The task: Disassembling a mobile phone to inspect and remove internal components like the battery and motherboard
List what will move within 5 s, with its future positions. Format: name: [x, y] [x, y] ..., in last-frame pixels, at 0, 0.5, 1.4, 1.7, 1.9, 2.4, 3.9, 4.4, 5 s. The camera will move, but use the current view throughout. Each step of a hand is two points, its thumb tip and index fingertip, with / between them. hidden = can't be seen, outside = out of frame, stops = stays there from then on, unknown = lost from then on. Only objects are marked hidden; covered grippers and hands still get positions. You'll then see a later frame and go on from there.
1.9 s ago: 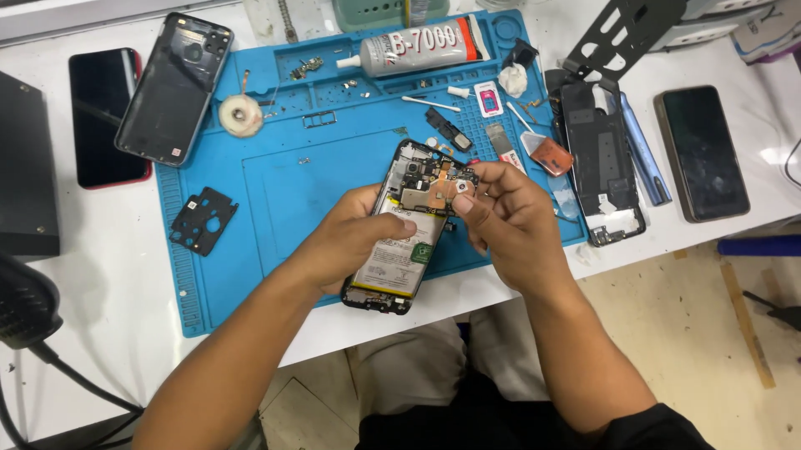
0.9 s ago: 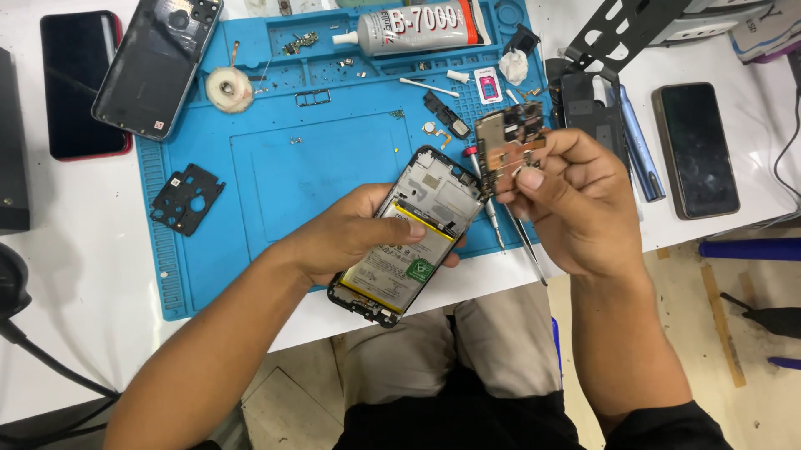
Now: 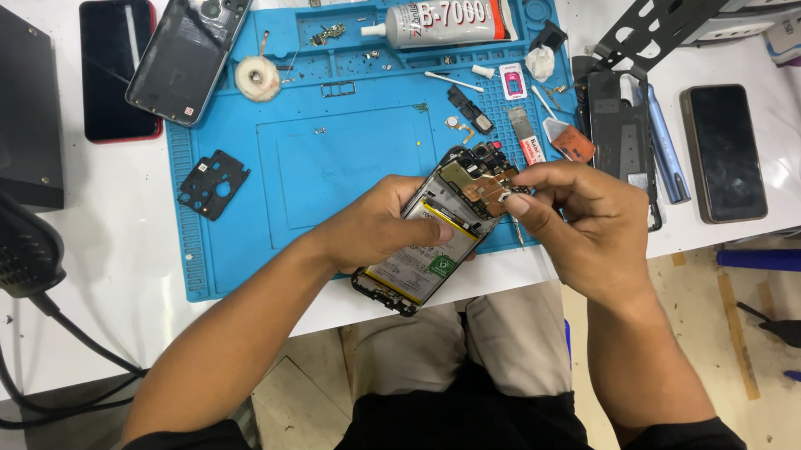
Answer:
opened phone chassis with battery: [427, 234] [431, 233] [423, 235] [420, 234] [419, 235] [419, 235] [425, 243] [424, 251] [424, 255]
motherboard with copper foil: [482, 179] [509, 160] [471, 192] [460, 199] [457, 199] [457, 200] [459, 197] [464, 205] [464, 208]
left hand: [451, 234]/[472, 216] [445, 234]/[472, 218] [436, 238]/[477, 197] [432, 229]/[478, 201] [426, 194]/[479, 205] [426, 184]/[482, 207] [429, 185]/[486, 219] [440, 210]/[487, 189] [442, 216]/[489, 211]
right hand: [512, 198]/[520, 181] [540, 179]/[547, 168] [510, 199]/[514, 188] [499, 205]/[499, 193] [492, 206]/[492, 192] [489, 206]/[490, 190] [487, 238]/[504, 207] [482, 239]/[495, 221] [486, 240]/[497, 219]

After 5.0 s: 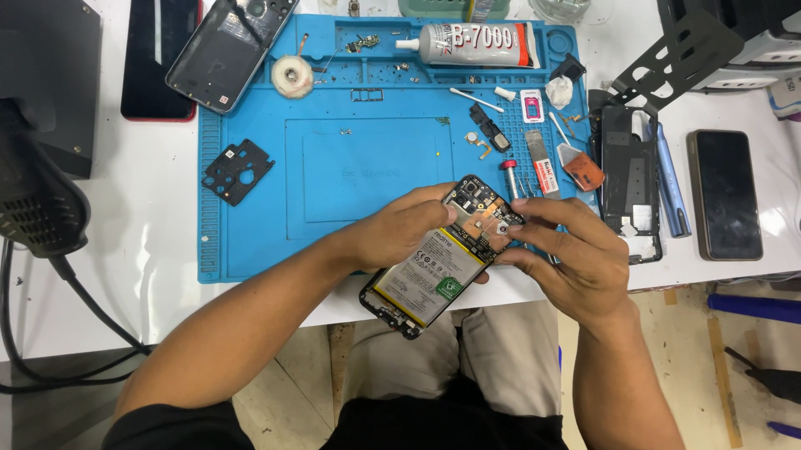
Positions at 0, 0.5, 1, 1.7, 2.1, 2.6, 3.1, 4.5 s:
left hand: [458, 221]/[503, 220] [455, 216]/[497, 220] [456, 215]/[495, 210] [450, 217]/[495, 204] [445, 194]/[479, 207] [449, 188]/[464, 225] [445, 182]/[453, 215] [448, 202]/[479, 219]
right hand: [497, 249]/[509, 229] [495, 250]/[511, 222] [496, 243]/[526, 202] [504, 222]/[517, 189] [493, 225]/[509, 190] [484, 236]/[498, 202] [486, 224]/[492, 184] [493, 235]/[502, 195]

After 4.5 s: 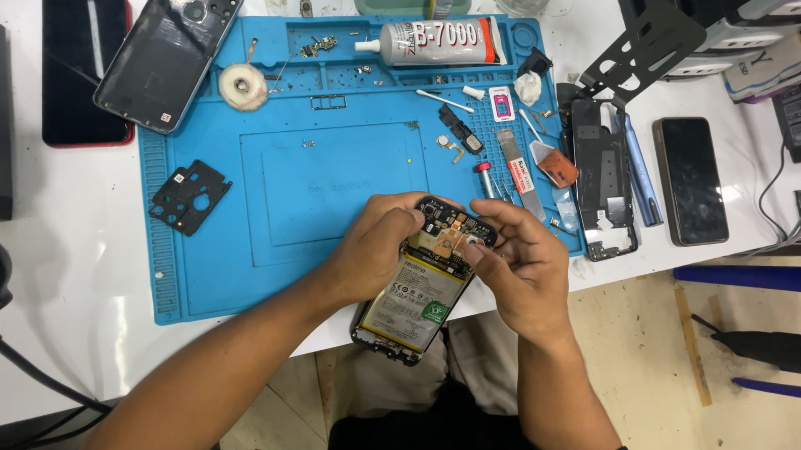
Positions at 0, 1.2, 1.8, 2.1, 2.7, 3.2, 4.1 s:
opened phone chassis with battery: [422, 280] [435, 249] [437, 248] [438, 248] [434, 248] [426, 248] [426, 250]
motherboard with copper foil: [451, 233] [454, 198] [457, 203] [457, 204] [453, 205] [445, 206] [442, 209]
left hand: [424, 223]/[459, 238] [448, 214]/[473, 218] [447, 224]/[465, 215] [445, 226]/[463, 217] [447, 227]/[452, 229] [444, 219]/[439, 229] [446, 226]/[444, 236]
right hand: [473, 248]/[479, 206] [489, 250]/[491, 215] [473, 254]/[478, 230] [473, 255]/[478, 230] [473, 255]/[479, 230] [466, 254]/[473, 230] [456, 259]/[459, 236]

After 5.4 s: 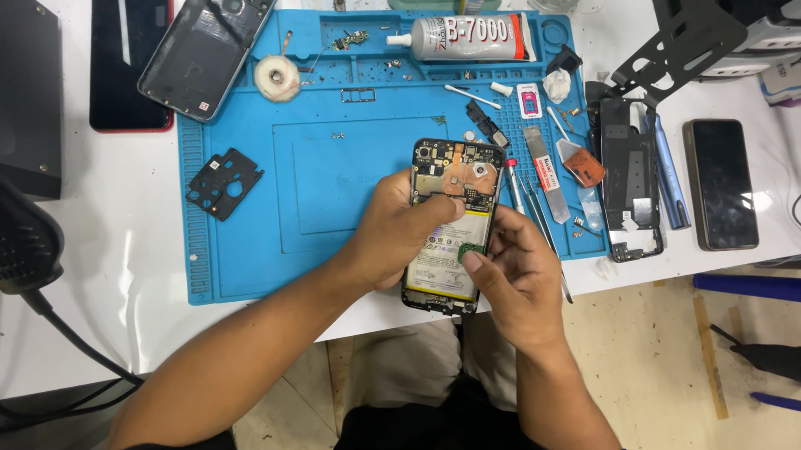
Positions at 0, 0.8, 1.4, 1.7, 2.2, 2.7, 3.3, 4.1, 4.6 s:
left hand: [463, 215]/[468, 207] [467, 216]/[464, 218] [474, 216]/[476, 215] [474, 212]/[477, 208] [473, 210]/[469, 183] [464, 199]/[460, 180] [466, 200]/[464, 179] [453, 194]/[451, 173] [476, 198]/[463, 181]
right hand: [474, 254]/[486, 211] [461, 265]/[477, 213] [470, 270]/[487, 219] [467, 269]/[488, 215] [466, 268]/[490, 214] [454, 258]/[463, 201] [432, 275]/[479, 217] [438, 264]/[456, 212] [449, 263]/[481, 204]

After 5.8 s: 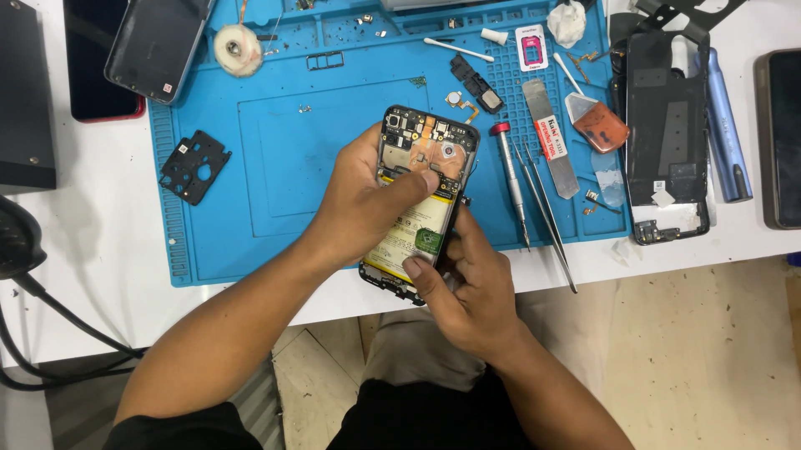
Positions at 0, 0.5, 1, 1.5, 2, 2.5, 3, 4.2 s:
opened phone chassis with battery: [418, 204] [413, 207] [421, 207] [433, 200] [433, 208] [430, 210] [427, 193] [369, 142]
motherboard with copper foil: [428, 148] [422, 151] [429, 148] [452, 143] [460, 160] [463, 167] [452, 143] [353, 76]
left hand: [436, 175]/[432, 158] [429, 182]/[428, 170] [427, 181]/[431, 163] [442, 210]/[479, 163] [436, 227]/[468, 192] [437, 228]/[474, 191] [423, 213]/[459, 173] [354, 144]/[409, 95]
right hand: [412, 257]/[437, 188] [405, 263]/[431, 192] [423, 264]/[446, 193] [437, 275]/[454, 192] [512, 234]/[526, 186] [508, 224]/[520, 182] [491, 223]/[515, 183] [433, 290]/[439, 243]

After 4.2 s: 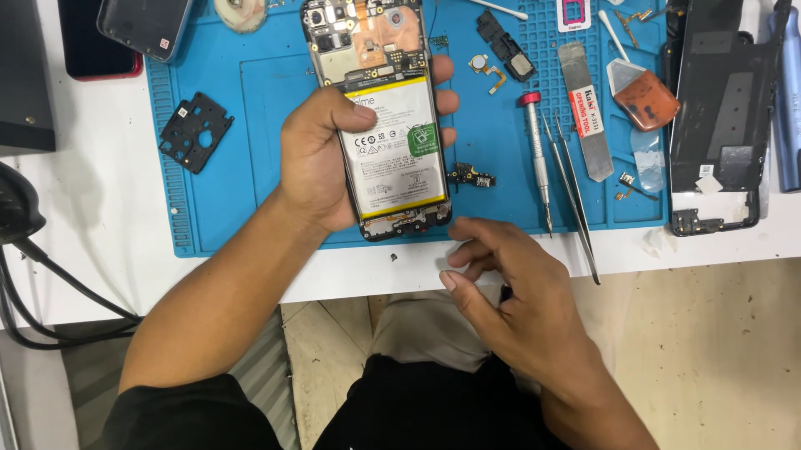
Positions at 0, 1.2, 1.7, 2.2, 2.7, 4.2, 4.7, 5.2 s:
opened phone chassis with battery: [382, 112] [355, 97] [355, 96] [359, 99] [361, 100] hidden hidden [327, 157]
motherboard with copper foil: [365, 34] [325, 17] [321, 19] [327, 25] [328, 24] hidden hidden [263, 129]
small black charging-port board: [472, 177] [467, 223] [453, 220] [474, 225] [479, 223] [543, 226] [545, 232] [532, 237]
left hand: [365, 114]/[429, 58] [342, 96]/[391, 27] [342, 104]/[387, 25] [345, 110]/[392, 29] [344, 111]/[392, 31] unknown
right hand: [445, 278]/[454, 227] [481, 239]/[489, 235] [466, 242]/[473, 228] [492, 241]/[471, 197] [476, 241]/[485, 203] [514, 231]/[509, 224] [527, 239]/[518, 194] [509, 248]/[537, 212]

